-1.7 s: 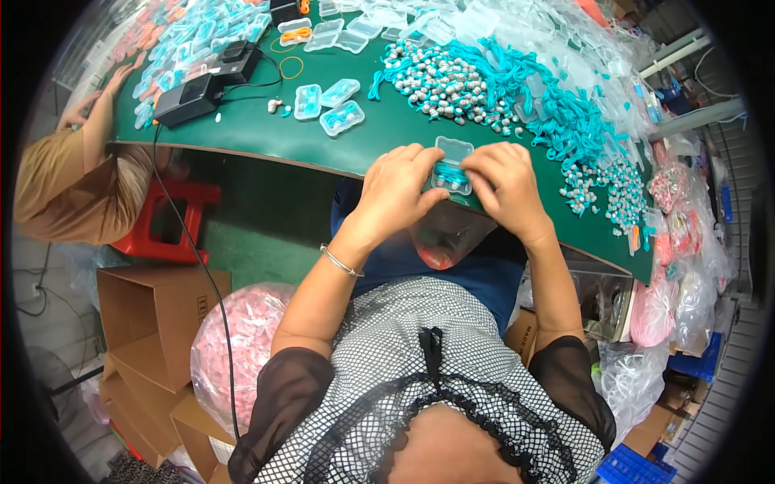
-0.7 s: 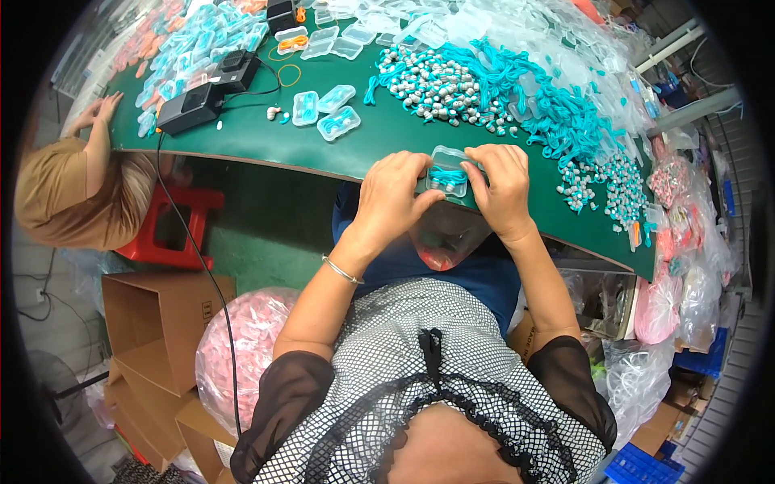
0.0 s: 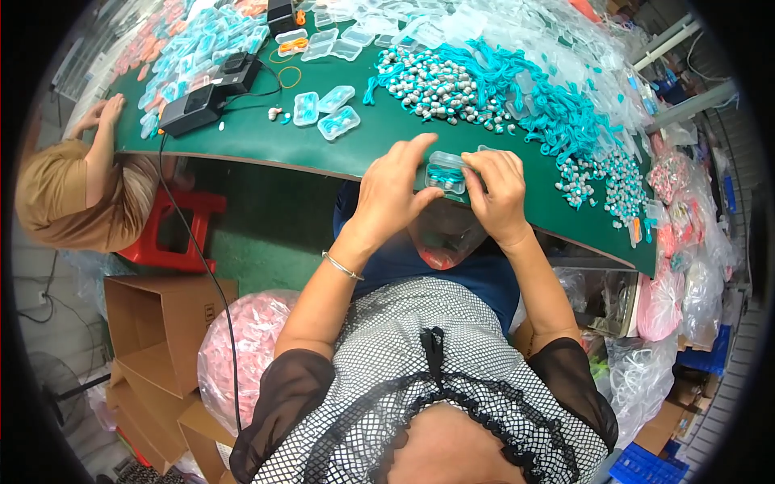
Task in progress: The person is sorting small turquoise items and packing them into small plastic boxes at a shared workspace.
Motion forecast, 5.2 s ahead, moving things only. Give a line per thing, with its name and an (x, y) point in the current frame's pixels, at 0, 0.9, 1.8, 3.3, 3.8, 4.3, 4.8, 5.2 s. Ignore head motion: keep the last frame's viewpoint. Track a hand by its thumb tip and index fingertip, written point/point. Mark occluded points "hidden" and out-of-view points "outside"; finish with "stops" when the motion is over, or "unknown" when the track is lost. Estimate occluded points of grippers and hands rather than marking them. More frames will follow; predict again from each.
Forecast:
clear plastic box with turquoise contents: (446, 173) (464, 168) (474, 168) (325, 84) stops
clear hinged plastic box: (487, 150) (487, 150) hidden (488, 165) (485, 174) stops
left hand: (438, 188)/(429, 153) (458, 187)/(449, 157) (464, 180)/(451, 166) (327, 88)/(315, 77) (372, 113)/(365, 99) (428, 142)/(426, 130) (428, 136)/(424, 128) (415, 146)/(423, 140)
right hand: (466, 170)/(467, 159) (482, 185)/(487, 153) (476, 182)/(487, 147) (467, 187)/(462, 179) (482, 182)/(492, 148) (491, 183)/(497, 160) (504, 183)/(505, 168) (568, 183)/(571, 174)

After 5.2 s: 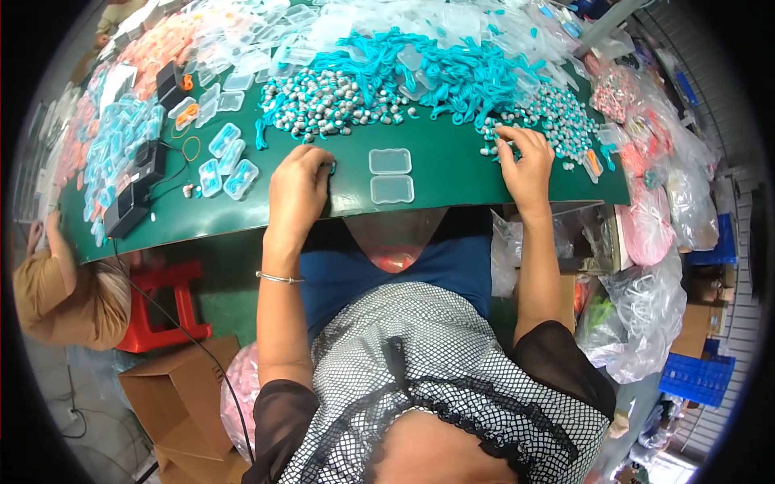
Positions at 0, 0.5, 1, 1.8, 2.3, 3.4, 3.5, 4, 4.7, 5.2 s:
coiled turquoise cord: hidden hidden hidden hidden hidden (397, 124) (394, 175) (386, 180) (395, 180) (396, 189)
turquoise and gray earplug: (332, 167) (358, 176) hidden hidden (387, 185) (389, 188) hidden hidden hidden hidden
left hand: (323, 167)/(329, 159) (356, 180)/(352, 171) (408, 180)/(403, 173) (425, 165)/(417, 163) (388, 197)/(381, 164) (390, 202)/(380, 168) (390, 203)/(379, 169) (391, 204)/(379, 172) (392, 201)/(373, 170) (391, 205)/(378, 190)
right hand: (499, 143)/(499, 133) (483, 156)/(482, 153) (441, 169)/(436, 168) (424, 162)/(426, 155) (433, 163)/(427, 153) (412, 131)/(404, 115) (416, 175)/(405, 161) (409, 179)/(396, 170) (406, 153)/(400, 138) (412, 181)/(407, 167)

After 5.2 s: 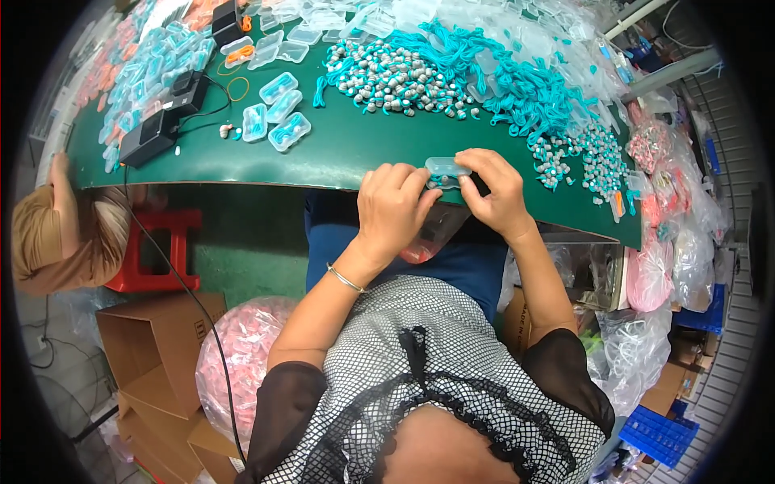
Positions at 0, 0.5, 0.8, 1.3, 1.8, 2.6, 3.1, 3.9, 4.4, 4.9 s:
clear hinged plastic box: (446, 173) (443, 175) (435, 175) (436, 174) (439, 177) (433, 171) (336, 137) (337, 133) (326, 137) (326, 137)
clear hinged plastic box: hidden hidden hidden hidden hidden hidden hidden (431, 18) (454, 135) (455, 140)
clear hinged plastic box: hidden hidden hidden hidden hidden hidden hidden hidden (467, 138) (496, 165)
left hand: (435, 195)/(427, 177) (436, 183)/(434, 161) (431, 183)/(426, 162) (432, 188)/(424, 163) (433, 183)/(428, 168) (428, 180)/(422, 163) (346, 151)/(343, 128) (352, 144)/(343, 124) (401, 132)/(400, 117) (414, 117)/(397, 117)
right hand: (461, 177)/(461, 163) (452, 183)/(453, 165) (442, 184)/(444, 165) (441, 185)/(443, 160) (442, 185)/(446, 169) (438, 179)/(438, 157) (464, 106)/(460, 94) (442, 37)/(430, 12) (460, 166)/(466, 126) (486, 187)/(500, 155)

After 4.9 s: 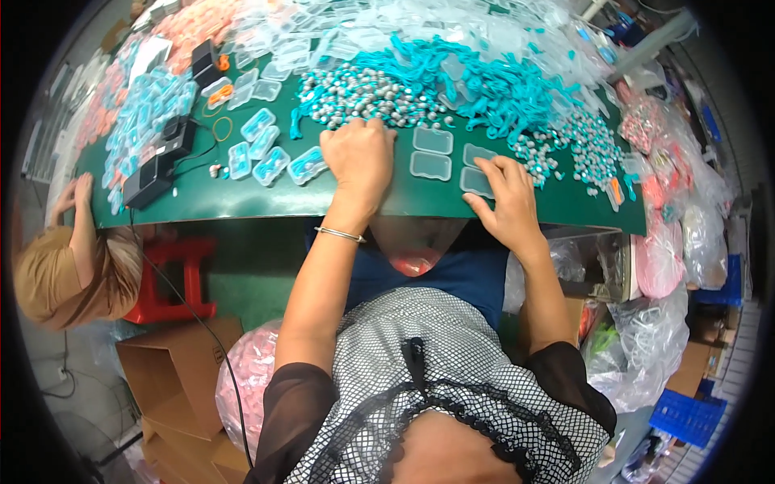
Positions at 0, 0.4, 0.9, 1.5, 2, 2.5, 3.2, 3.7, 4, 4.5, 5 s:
clear hinged plastic box: (431, 154) (431, 154) (431, 154) (431, 154) hidden hidden (420, 166) (428, 162) (433, 166) (422, 162) (425, 166)
coiled turquoise cord: hidden hidden hidden hidden hidden hidden hidden (435, 67) (461, 88) (437, 164) (424, 174)
turquoise and gray earplug: hidden hidden (395, 154) (418, 161) hidden hidden (422, 178) (422, 178) (422, 178) (422, 178) hidden
left hand: (393, 134)/(376, 136) (382, 132)/(372, 134) (392, 152)/(391, 145) (424, 161)/(418, 155) (446, 155)/(438, 154) (432, 171)/(417, 149) (425, 195)/(415, 163) (440, 188)/(427, 159) (443, 193)/(428, 166) (427, 193)/(416, 160) (430, 195)/(414, 162)
right hand: (472, 194)/(482, 160) (535, 162)/(536, 151) (521, 168)/(522, 164) (439, 165)/(440, 162) (467, 156)/(461, 150) (458, 155)/(447, 142) (401, 80)/(402, 71) (424, 72)/(424, 62) (456, 94)/(454, 83) (449, 170)/(451, 157) (442, 173)/(442, 168)

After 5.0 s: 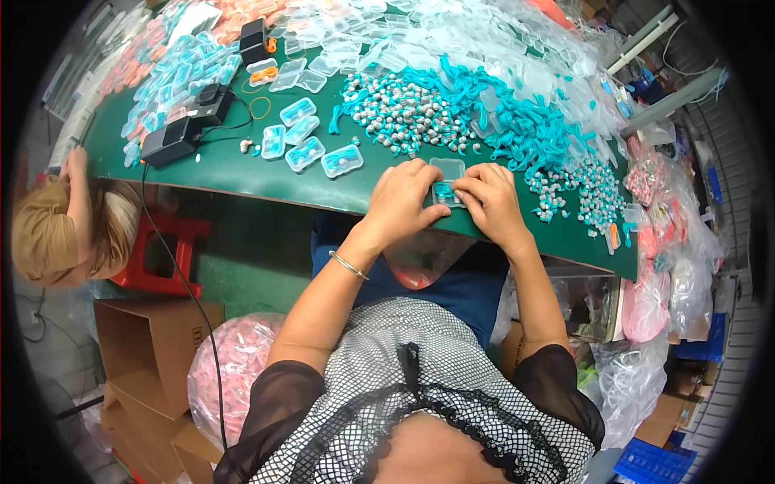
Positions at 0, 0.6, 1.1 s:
right hand: (461, 193)/(462, 188) (459, 173)/(458, 156) (463, 211)/(467, 182)

